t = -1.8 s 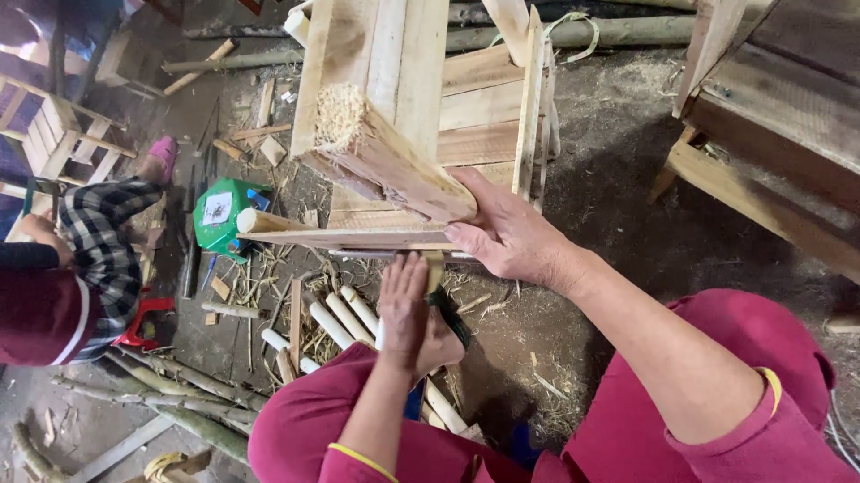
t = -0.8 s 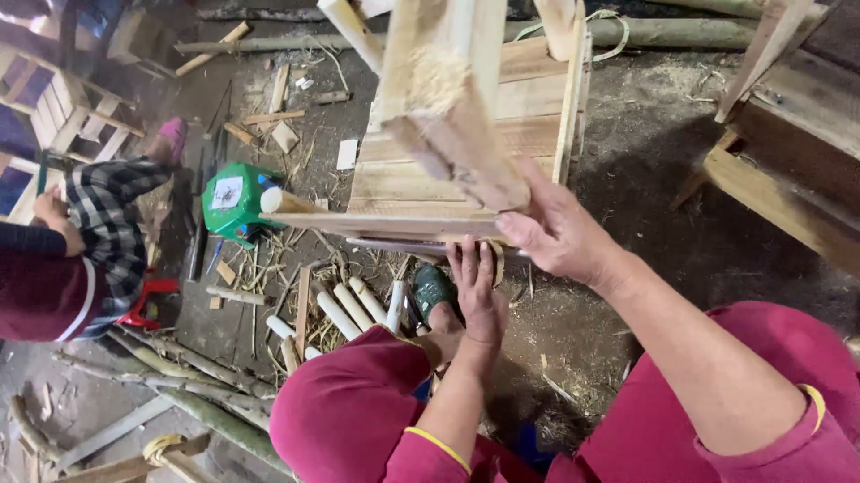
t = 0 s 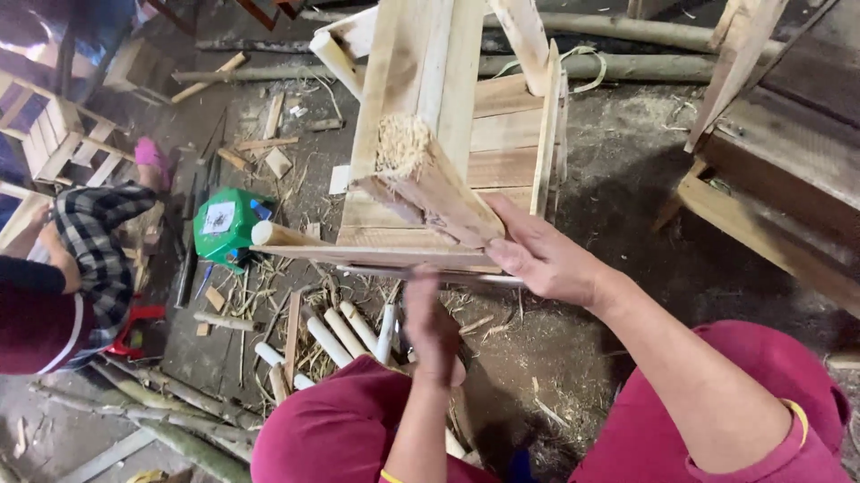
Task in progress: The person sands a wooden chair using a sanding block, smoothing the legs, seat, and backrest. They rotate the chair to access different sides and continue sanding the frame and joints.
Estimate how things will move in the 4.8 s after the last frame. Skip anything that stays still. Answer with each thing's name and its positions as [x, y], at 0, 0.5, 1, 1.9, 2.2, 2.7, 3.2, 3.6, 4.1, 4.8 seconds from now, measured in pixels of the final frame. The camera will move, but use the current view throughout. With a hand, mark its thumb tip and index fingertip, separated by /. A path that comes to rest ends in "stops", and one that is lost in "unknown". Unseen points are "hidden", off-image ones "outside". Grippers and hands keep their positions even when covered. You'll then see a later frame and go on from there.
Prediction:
small pale wooden chair: [441, 158] [435, 161] [440, 160] [427, 168] [427, 168] [446, 157] [451, 113] [429, 107] [417, 106] [388, 157]
reddish-brown sandpaper pad: [427, 278] [334, 307] [435, 271] [522, 313] [653, 156] [648, 126] [651, 138] [622, 147] [565, 164] [424, 16]
left hand: [432, 303]/[438, 269] [350, 311]/[317, 310] [447, 295]/[451, 283] [511, 329]/[521, 309] [409, 242]/[319, 163] [525, 178]/[492, 154] [394, 179]/[350, 119] [342, 132]/[269, 105] [338, 168]/[315, 143] [246, 199]/[253, 183]
right hand: [479, 245]/[456, 206] [512, 217]/[470, 182] [508, 228]/[453, 188] [515, 339]/[485, 296] [699, 151]/[683, 149] [678, 131]/[663, 135] [675, 138]/[657, 142] [641, 151]/[618, 178] [577, 167]/[564, 201] [391, 60]/outside

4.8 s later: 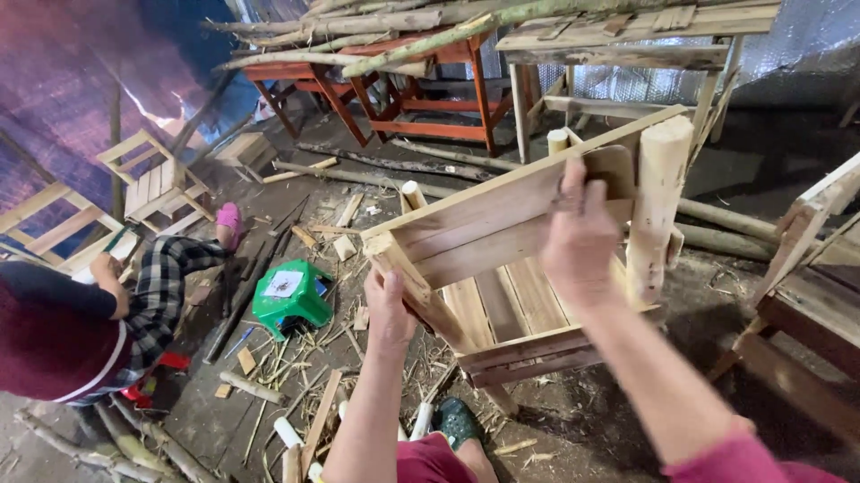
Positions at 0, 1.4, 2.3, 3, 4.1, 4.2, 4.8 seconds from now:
small pale wooden chair: [517, 262] [594, 264] [557, 258] [546, 255] [539, 246] stops
reddish-brown sandpaper pad: [602, 181] [514, 210] [412, 243] [565, 306] [446, 242] [458, 241] [466, 233]
left hand: [397, 270]/[398, 260] [558, 208]/[570, 213] [429, 263]/[450, 244] [563, 318]/[592, 308] [449, 250]/[449, 228] [466, 249]/[465, 226] [480, 239]/[479, 226]
right hand: [565, 201]/[560, 162] [693, 266]/[691, 224] [640, 298]/[666, 239] [646, 301]/[666, 241] [641, 289]/[672, 229] stops

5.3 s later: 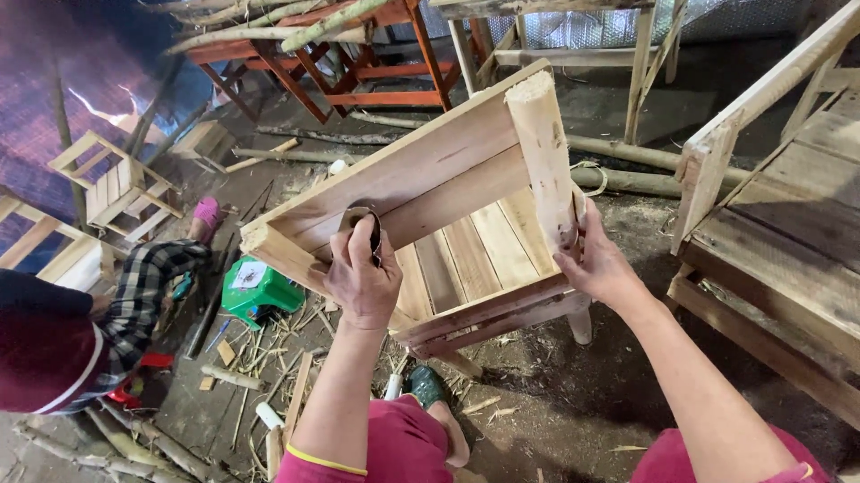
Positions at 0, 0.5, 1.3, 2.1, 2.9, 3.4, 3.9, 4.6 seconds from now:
reddish-brown sandpaper pad: [359, 228] [392, 202] [526, 228] [493, 247] [556, 290] [409, 310] [524, 278] [382, 353]
left hand: [378, 234]/[371, 222] [410, 210]/[418, 189] [566, 240]/[593, 224] [500, 262]/[507, 246] [547, 313]/[569, 287] [427, 318]/[419, 321] [529, 299]/[544, 275] [380, 359]/[378, 357]
right hand: [551, 258]/[580, 194] [554, 259]/[579, 200] [556, 282]/[570, 216] [602, 270]/[596, 216] [640, 252]/[627, 200] [606, 260]/[587, 220] [645, 275]/[627, 245] [560, 209]/[556, 178]

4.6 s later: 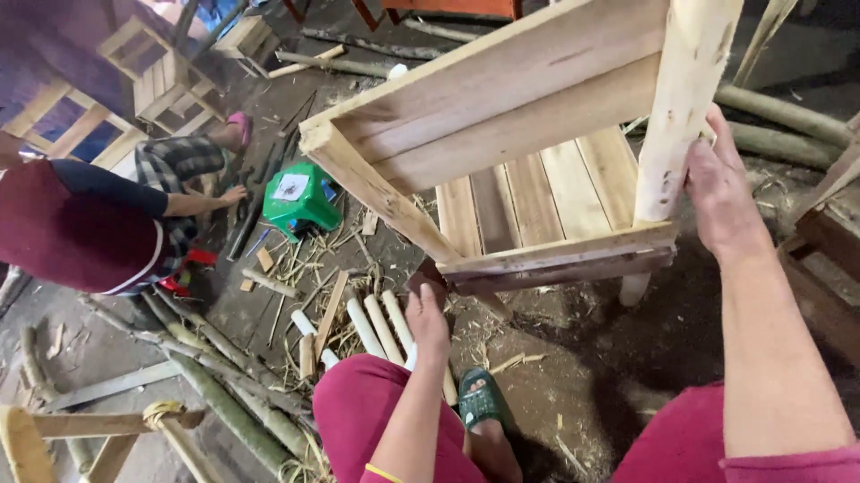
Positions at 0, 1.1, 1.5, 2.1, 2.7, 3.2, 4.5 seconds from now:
small pale wooden chair: [524, 161] [565, 163] [553, 163] [554, 156] [544, 156] [547, 156] [558, 154]
reddish-brown sandpaper pad: [426, 280] [444, 210] [435, 171] [476, 241] [519, 298] [526, 275] [636, 340]
left hand: [424, 286]/[420, 284] [440, 235]/[468, 214] [447, 213]/[459, 186] [497, 243]/[470, 221] [521, 295]/[532, 289] [533, 277]/[537, 278] [654, 339]/[649, 352]
right hand: [689, 140]/[685, 102] [680, 267]/[715, 193] [678, 265]/[722, 188] [733, 186]/[704, 166] [724, 196]/[702, 163] [734, 195]/[705, 166] [739, 198]/[716, 163]

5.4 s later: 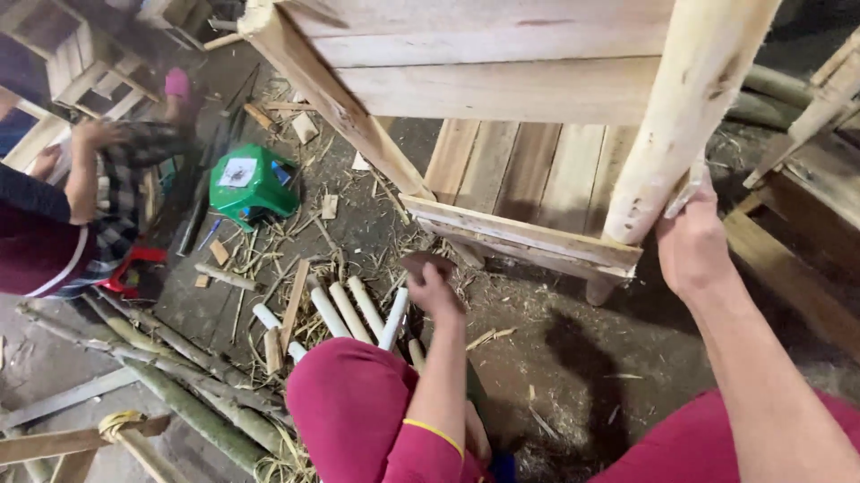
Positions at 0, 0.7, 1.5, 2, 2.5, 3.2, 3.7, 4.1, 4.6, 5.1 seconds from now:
small pale wooden chair: [511, 127] [513, 122] [529, 116] [534, 115] [556, 124] [573, 130] [554, 119] [538, 125] [515, 116] [507, 121]
reddish-brown sandpaper pad: [426, 266] [453, 246] [610, 283] [560, 284] [566, 293] [582, 296] [584, 296] [645, 325] [637, 286] [715, 159]
left hand: [436, 267]/[428, 259] [459, 244]/[462, 246] [636, 302]/[627, 302] [569, 295]/[568, 290] [576, 294]/[580, 286] [566, 294]/[568, 284] [606, 305]/[590, 295] [626, 332]/[626, 306] [602, 280]/[604, 264] [621, 240]/[608, 223]
right hand: [684, 174]/[671, 132] [683, 175]/[667, 131] [701, 166]/[672, 124] [690, 164]/[673, 120] [685, 165]/[680, 128] [705, 175]/[691, 129] [701, 182]/[695, 135] [682, 214]/[689, 165] [664, 292]/[655, 252] [685, 187]/[701, 163]

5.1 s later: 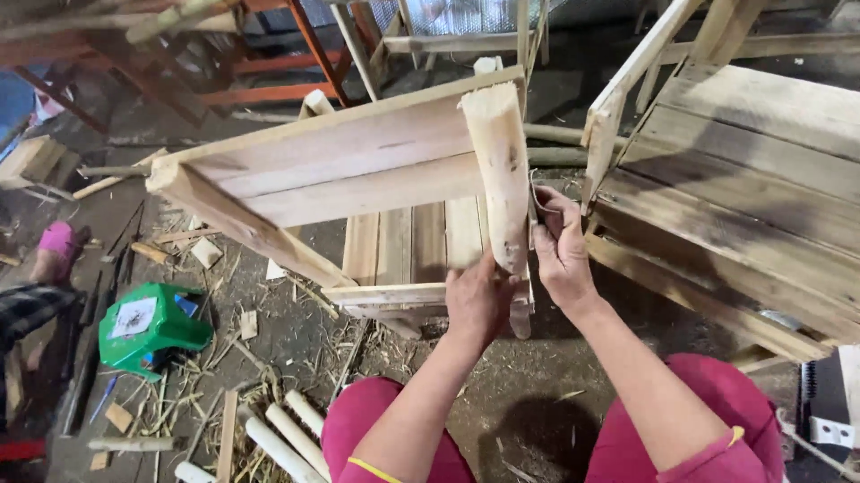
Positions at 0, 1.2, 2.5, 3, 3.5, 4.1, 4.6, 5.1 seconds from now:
small pale wooden chair: [396, 212] [390, 213] [466, 225] [489, 218] [460, 216] [438, 202] [436, 196] [397, 216]
reddish-brown sandpaper pad: [540, 208] [507, 234] hidden hidden hidden [279, 187] [278, 218] [327, 214]
left hand: [513, 279]/[499, 269] [511, 283]/[500, 265] [242, 257]/[239, 237] unknown
right hand: [530, 230]/[534, 212] [508, 266]/[494, 272] [507, 198]/[530, 177] [475, 214]/[493, 175] [492, 240]/[518, 181] [494, 244]/[513, 187] [497, 241]/[507, 192] [490, 251]/[497, 198]

